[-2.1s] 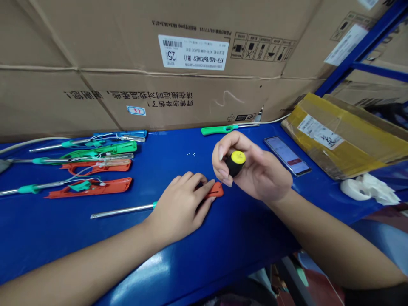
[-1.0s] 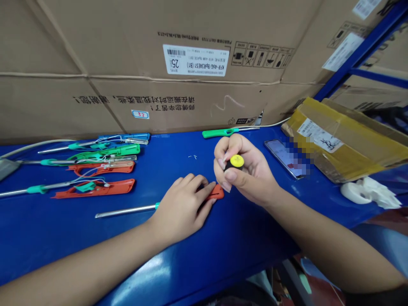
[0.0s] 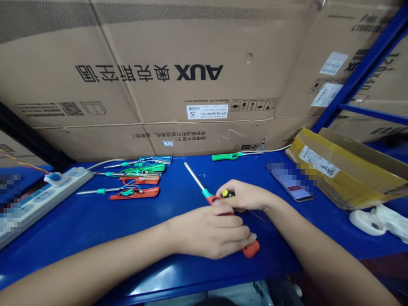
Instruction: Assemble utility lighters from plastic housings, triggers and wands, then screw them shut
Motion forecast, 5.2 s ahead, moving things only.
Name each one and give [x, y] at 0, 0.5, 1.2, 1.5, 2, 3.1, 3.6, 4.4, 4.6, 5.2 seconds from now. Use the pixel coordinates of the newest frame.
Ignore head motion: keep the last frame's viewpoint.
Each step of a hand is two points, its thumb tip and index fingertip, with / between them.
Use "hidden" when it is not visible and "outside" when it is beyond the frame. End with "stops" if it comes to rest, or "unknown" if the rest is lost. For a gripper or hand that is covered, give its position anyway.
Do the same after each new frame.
assembled orange utility lighter: [223, 211] [237, 162] [230, 163] [219, 165] [227, 163] stops
black and yellow screwdriver: [235, 200] [248, 181] [247, 178] [239, 176] [209, 169] stops
orange housing half: [136, 195] [136, 195] [136, 195] [141, 195] [137, 195] [185, 209] [218, 211] [211, 206] [210, 204] [200, 189]
orange housing half: [140, 180] [140, 180] [140, 180] [146, 182] [141, 184] [167, 187] [193, 193] [201, 196] [200, 197] [194, 208]
metal wand with teal collar and wires: [99, 191] [99, 191] [99, 191] [97, 192] [87, 193] [151, 221] [175, 223] [183, 222] [177, 245] [217, 230]
teal plastic trigger: [127, 192] [127, 192] hidden hidden hidden [181, 208] [212, 211] [205, 212] [210, 211] [214, 191]
small clear gas tank: [150, 178] [150, 178] hidden hidden hidden [172, 182] [199, 189] [204, 192] [201, 192] [196, 207]
left hand: [238, 239]/[251, 238] [198, 205]/[211, 195] [139, 198]/[154, 186] [140, 201]/[151, 188] [128, 201]/[144, 193] [171, 194]/[171, 183] [182, 196]/[191, 191] [193, 222]/[192, 217] [198, 223]/[199, 220] [195, 209]/[199, 204]
right hand: [215, 206]/[220, 208] [238, 154]/[235, 158] [229, 157]/[230, 158] [216, 160]/[218, 157] [207, 171]/[204, 169] [201, 214]/[197, 202] [238, 215]/[232, 206] [225, 205]/[221, 194] [217, 193]/[216, 193] [212, 207]/[227, 206]

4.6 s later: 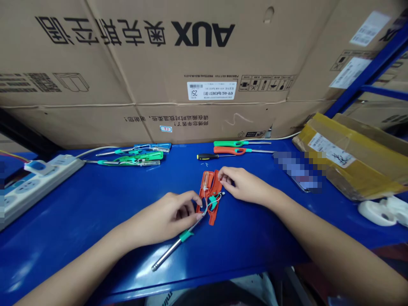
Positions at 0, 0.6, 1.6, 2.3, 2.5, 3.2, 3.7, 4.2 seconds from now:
orange housing half: [215, 196] [204, 179] [207, 182] [207, 182] [207, 182] [207, 182] [203, 177] [204, 180]
orange housing half: [205, 189] [198, 199] [211, 200] [207, 204] [210, 207] [214, 205] stops
metal wand with teal collar and wires: [180, 241] [224, 224] [252, 183] [262, 180] [263, 178] [272, 178] stops
teal plastic trigger: [214, 201] [218, 181] [221, 183] hidden hidden [223, 180] [216, 174] [217, 175]
small clear gas tank: [205, 183] [200, 198] [206, 201] [208, 195] [210, 190] [213, 196] stops
left hand: [202, 216]/[203, 212] [199, 201]/[203, 195] [201, 206]/[205, 203] [202, 212]/[206, 195] [203, 216]/[207, 183] [195, 189]/[194, 181] [189, 185]/[188, 179] [190, 185]/[189, 178]
right hand: [221, 184]/[220, 183] [216, 198]/[232, 197] [246, 186]/[244, 185] [218, 196]/[219, 195] [218, 194]/[219, 190] [225, 176]/[224, 179] [229, 180]/[224, 179] [223, 171]/[225, 174]

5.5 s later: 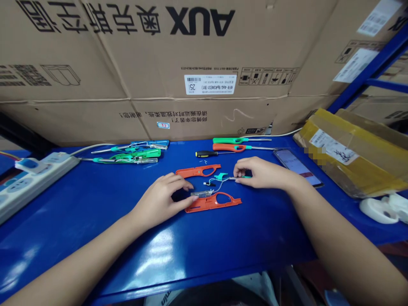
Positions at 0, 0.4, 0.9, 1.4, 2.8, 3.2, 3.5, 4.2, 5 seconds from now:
orange housing half: [213, 202] [213, 202] [213, 202] [206, 202] [205, 201] [207, 199] [208, 197] [209, 197] [210, 194]
metal wand with teal collar and wires: [247, 178] [234, 178] [243, 178] [255, 178] [248, 179] [250, 180] [257, 178] [255, 178] [258, 182]
small clear gas tank: [203, 194] [202, 194] [202, 192] [204, 194] [203, 203] [204, 200] [204, 199] stops
left hand: [195, 199]/[193, 192] [195, 193]/[194, 192] [197, 193]/[197, 192] [199, 197]/[202, 193] [197, 211]/[203, 197] [197, 210]/[204, 196] [196, 209]/[205, 198] [197, 203]/[205, 199] [194, 199]/[201, 199]
right hand: [238, 181]/[236, 180] [222, 184]/[222, 180] [222, 177]/[223, 180] [211, 197]/[207, 190] [207, 199]/[206, 202] [210, 202]/[207, 198] [218, 200]/[216, 197] [215, 199]/[217, 196] [212, 205]/[211, 198]

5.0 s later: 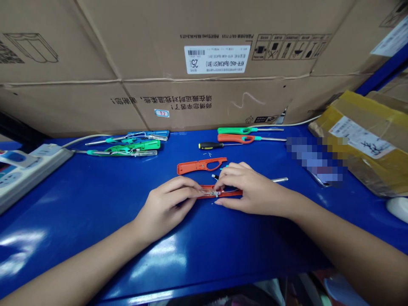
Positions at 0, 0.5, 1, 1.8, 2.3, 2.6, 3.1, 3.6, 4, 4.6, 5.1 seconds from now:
left hand: [197, 197]/[206, 197] [196, 195]/[205, 198] [197, 192]/[204, 194] [196, 192]/[203, 195] [197, 193]/[202, 195] [198, 194]/[205, 194] [200, 206]/[210, 199] [197, 202]/[205, 192] [196, 198]/[202, 189] [198, 200]/[206, 196] [200, 201]/[209, 198]
right hand: [218, 204]/[217, 196] [220, 195]/[217, 197] [216, 203]/[209, 192] [221, 200]/[206, 191] [214, 201]/[208, 195] [214, 197]/[210, 194] [217, 202]/[215, 200] [214, 201]/[211, 196] [213, 199]/[219, 195] [216, 202]/[222, 198] [222, 202]/[220, 200]

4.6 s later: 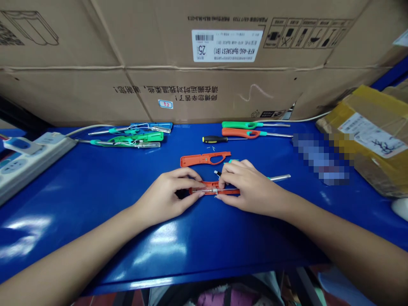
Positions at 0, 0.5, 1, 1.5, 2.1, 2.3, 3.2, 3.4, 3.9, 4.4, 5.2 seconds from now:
left hand: [201, 193]/[210, 189] [203, 194]/[212, 191] [199, 194]/[209, 189] [200, 196]/[209, 194] [201, 193]/[208, 192] [197, 188]/[205, 186] [201, 189]/[205, 185] [203, 193]/[205, 186] [203, 195]/[209, 186] [205, 195]/[208, 188] [205, 201]/[210, 191]
right hand: [219, 195]/[224, 192] [224, 196]/[222, 193] [221, 195]/[222, 194] [222, 195]/[221, 194] [219, 186]/[220, 186] [222, 181]/[222, 182] [211, 195]/[216, 195] [212, 193]/[217, 195] [214, 194]/[217, 195] [216, 196]/[218, 199] [215, 193]/[213, 192]

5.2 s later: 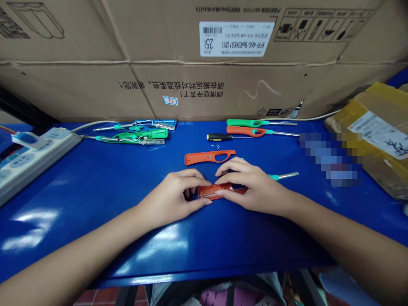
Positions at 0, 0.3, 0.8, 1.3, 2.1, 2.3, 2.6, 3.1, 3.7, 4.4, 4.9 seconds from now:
metal wand with teal collar and wires: [280, 177] [292, 177] [285, 177] [285, 177] [285, 177] [285, 177] [285, 176] [287, 177] [259, 189] [259, 189] hidden
teal plastic trigger: [237, 161] [237, 161] [237, 161] [237, 161] [237, 161] hidden hidden hidden [244, 164] [233, 167] [232, 175]
left hand: [209, 199]/[214, 189] [206, 199]/[219, 185] [209, 187]/[220, 183] [209, 187]/[219, 184] [206, 195]/[216, 186] [207, 196]/[217, 186] [209, 197]/[217, 187] [218, 187]/[221, 176] [218, 188]/[222, 184] [215, 187]/[218, 183] [215, 187]/[217, 180]
right hand: [220, 191]/[217, 191] [227, 185]/[226, 180] [219, 191]/[223, 183] [219, 190]/[222, 181] [231, 173]/[231, 172] [226, 176]/[226, 175] [223, 177]/[224, 179] [225, 181]/[226, 184] [239, 168]/[236, 163] [234, 173]/[226, 165] [238, 172]/[235, 175]

